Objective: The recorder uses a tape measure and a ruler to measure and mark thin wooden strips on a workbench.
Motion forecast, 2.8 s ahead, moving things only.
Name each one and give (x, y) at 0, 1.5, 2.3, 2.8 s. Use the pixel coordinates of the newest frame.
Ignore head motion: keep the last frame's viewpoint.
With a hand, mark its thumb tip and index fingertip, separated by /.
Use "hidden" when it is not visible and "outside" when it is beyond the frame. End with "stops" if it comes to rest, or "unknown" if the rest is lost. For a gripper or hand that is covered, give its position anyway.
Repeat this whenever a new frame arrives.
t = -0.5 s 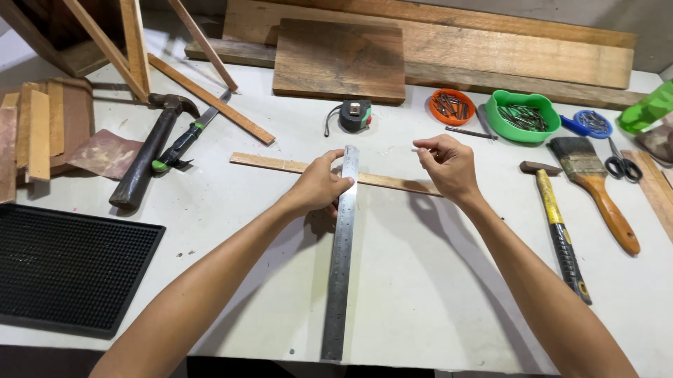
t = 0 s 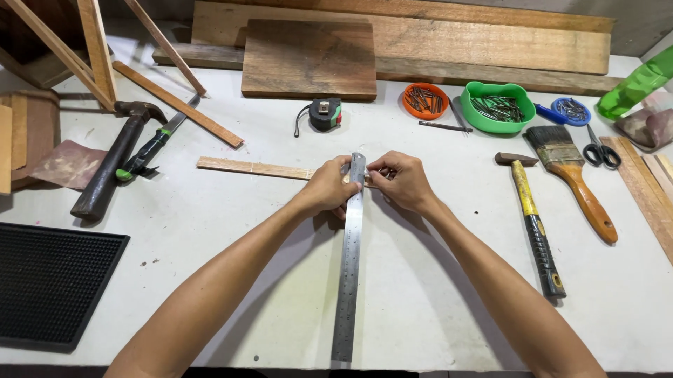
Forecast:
steel ruler: (350, 257) (346, 259) (413, 140) (440, 141)
small white chalk piece: (367, 174) (378, 168) (383, 173) (383, 173)
left hand: (358, 185)/(349, 161) (351, 187)/(342, 163) (422, 153)/(425, 125) (437, 151)/(439, 138)
right hand: (371, 172)/(369, 168) (382, 168)/(382, 161) (460, 150)/(459, 131) (481, 152)/(479, 136)

